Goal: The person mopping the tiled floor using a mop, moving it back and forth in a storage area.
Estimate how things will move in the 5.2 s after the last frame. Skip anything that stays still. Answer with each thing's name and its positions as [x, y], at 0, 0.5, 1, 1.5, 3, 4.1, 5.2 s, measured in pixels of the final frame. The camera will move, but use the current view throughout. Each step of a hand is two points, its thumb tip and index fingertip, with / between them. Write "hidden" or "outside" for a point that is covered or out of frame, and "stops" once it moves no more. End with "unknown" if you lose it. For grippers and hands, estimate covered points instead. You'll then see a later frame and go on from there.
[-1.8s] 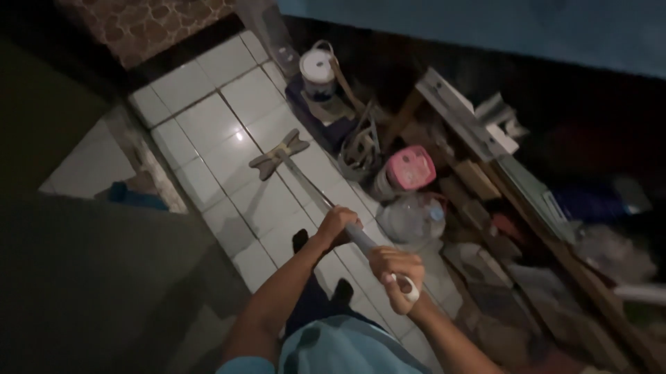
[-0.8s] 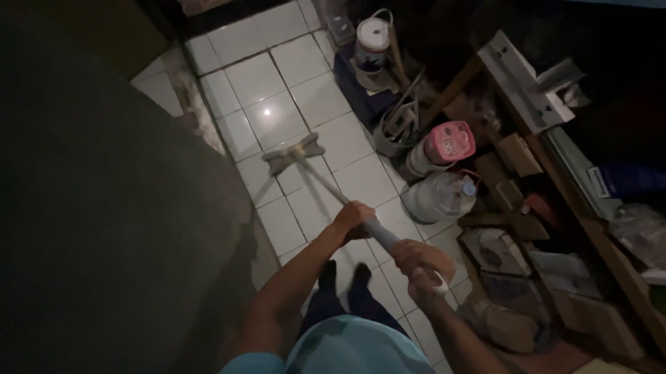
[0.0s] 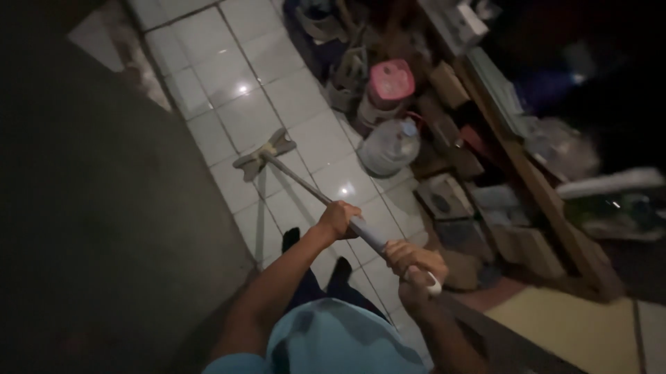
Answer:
gray mop with butterfly-shaped head: [312, 190] [350, 216] [293, 233] [313, 264] [321, 223] [319, 240] [472, 364]
left hand: [357, 227]/[356, 222] [380, 256]/[376, 250] [344, 263]/[345, 256] [354, 286]/[352, 278] [351, 254]/[349, 252] [360, 254]/[347, 261] outside
right hand: [411, 265]/[402, 274] [425, 340]/[413, 338] [388, 320]/[380, 313] outside [392, 336]/[395, 339] [386, 351]/[389, 351] outside

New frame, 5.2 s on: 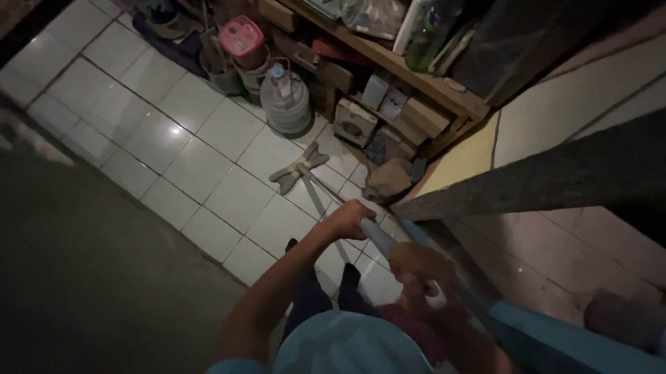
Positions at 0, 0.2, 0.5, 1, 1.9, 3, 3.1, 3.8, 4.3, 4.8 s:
gray mop with butterfly-shaped head: [329, 191] [329, 185] [317, 189] [242, 174] [140, 135] [239, 185] [252, 187] [209, 126] [162, 89] [176, 121]
left hand: [369, 232]/[368, 226] [367, 225]/[364, 217] [346, 220]/[345, 214] [291, 204]/[291, 203] [216, 149]/[206, 153] [272, 186]/[281, 188] [284, 187]/[288, 189] [251, 150]/[248, 149] [208, 121]/[208, 122] [226, 142]/[226, 142]
right hand: [404, 274]/[400, 277] [406, 255]/[397, 256] [386, 260]/[390, 267] [323, 233]/[322, 238] [167, 178]/[174, 173] [313, 229]/[316, 231] [326, 239]/[329, 241] [257, 169]/[258, 169] [182, 133]/[183, 128] [220, 161]/[220, 154]

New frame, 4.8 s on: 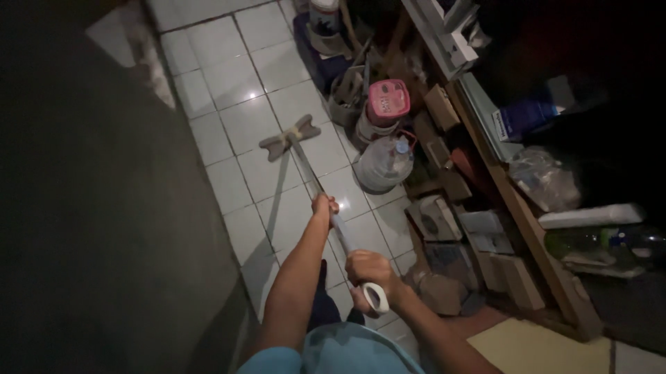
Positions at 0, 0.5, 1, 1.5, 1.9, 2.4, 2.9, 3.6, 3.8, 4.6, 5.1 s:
gray mop with butterfly-shaped head: [312, 177] [341, 257] [330, 260] [271, 194] [247, 165] [257, 178] [297, 245] [373, 335] [377, 321] [348, 199] [324, 187]
left hand: [326, 195]/[327, 195] [349, 253]/[351, 253] [342, 255]/[344, 254] [292, 201]/[296, 201] [273, 185]/[275, 184] [282, 196]/[278, 195] [310, 248]/[314, 248] [377, 316]/[375, 312] [378, 305]/[378, 302] [367, 218]/[351, 211] [337, 208]/[332, 200]
right hand: [356, 289]/[362, 284] outside outside [319, 295]/[326, 291] [279, 259]/[286, 258] [301, 279]/[306, 278] outside outside outside [451, 313]/[443, 309] [387, 288]/[382, 291]

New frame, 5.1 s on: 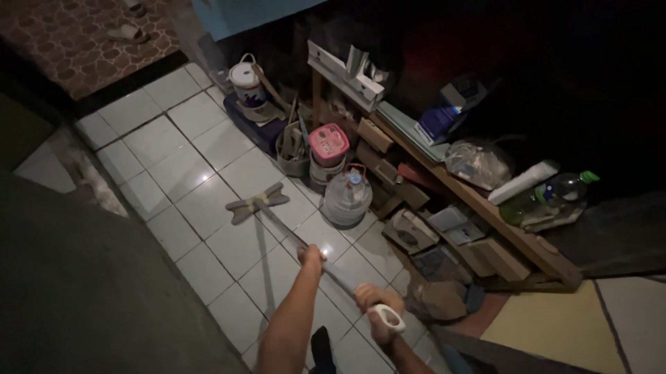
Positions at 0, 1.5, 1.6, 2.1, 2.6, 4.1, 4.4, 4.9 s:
gray mop with butterfly-shaped head: [291, 234] [385, 343] [372, 320] [290, 249] [241, 235] [276, 314] [257, 283] [265, 266]
left hand: [314, 247]/[307, 242] [385, 326]/[382, 327] [376, 315]/[376, 315] [315, 254]/[312, 255] [275, 243]/[273, 244] [303, 295]/[304, 295] [289, 268]/[289, 266] [301, 256]/[302, 259]
right hand: [369, 308]/[368, 312] outside outside [354, 340]/[356, 343] [293, 313]/[300, 316] outside [365, 329]/[350, 322] [317, 278]/[314, 280]

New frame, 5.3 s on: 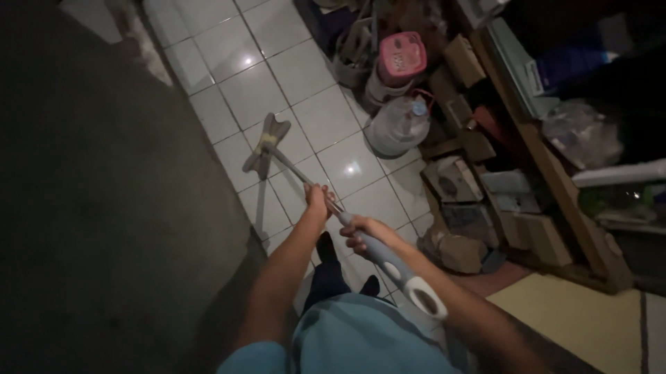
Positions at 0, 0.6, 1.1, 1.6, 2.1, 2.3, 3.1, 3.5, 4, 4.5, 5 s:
gray mop with butterfly-shaped head: [299, 173] [316, 184] [348, 208] [310, 161] [286, 146] [303, 167] [338, 186] [294, 128] [266, 73] [278, 110] [315, 174]
left hand: [318, 185]/[309, 181] [333, 197]/[327, 194] [366, 227]/[352, 212] [325, 181]/[319, 174] [300, 163]/[306, 166] [317, 181]/[323, 187] [353, 184]/[356, 196] [313, 146]/[315, 147] [275, 96]/[281, 100] [286, 133]/[292, 136] [324, 195]/[325, 197]
right hand: [348, 227]/[344, 221] [376, 256]/[377, 268] [400, 309]/[404, 274] [339, 247]/[344, 218] [313, 224]/[321, 195] [339, 246]/[345, 218] [389, 254]/[381, 233] [334, 196]/[340, 175] [282, 129]/[294, 116] [305, 180]/[310, 161] [345, 248]/[338, 248]

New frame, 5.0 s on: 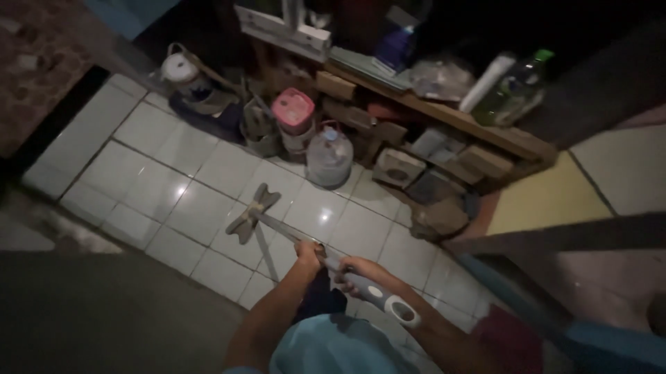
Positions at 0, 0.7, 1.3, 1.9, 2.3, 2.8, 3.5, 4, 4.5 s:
gray mop with butterfly-shaped head: [285, 231] [297, 221] [206, 187] [184, 182] [214, 188] [218, 179] [192, 159] [140, 136] [113, 126]
left hand: [307, 242]/[309, 243] [309, 233]/[316, 238] [227, 201]/[228, 198] [212, 195]/[218, 195] [250, 200]/[250, 199] [250, 187]/[253, 187] [221, 171]/[228, 168] [172, 154]/[186, 153] [147, 146]/[159, 145]
right hand: [339, 265]/[336, 271] [340, 274]/[339, 255] [239, 229]/[247, 213] [220, 218]/[223, 204] [254, 215]/[254, 208] [260, 202]/[255, 196] [234, 172]/[229, 168] [167, 146]/[172, 145] [120, 137]/[134, 135]

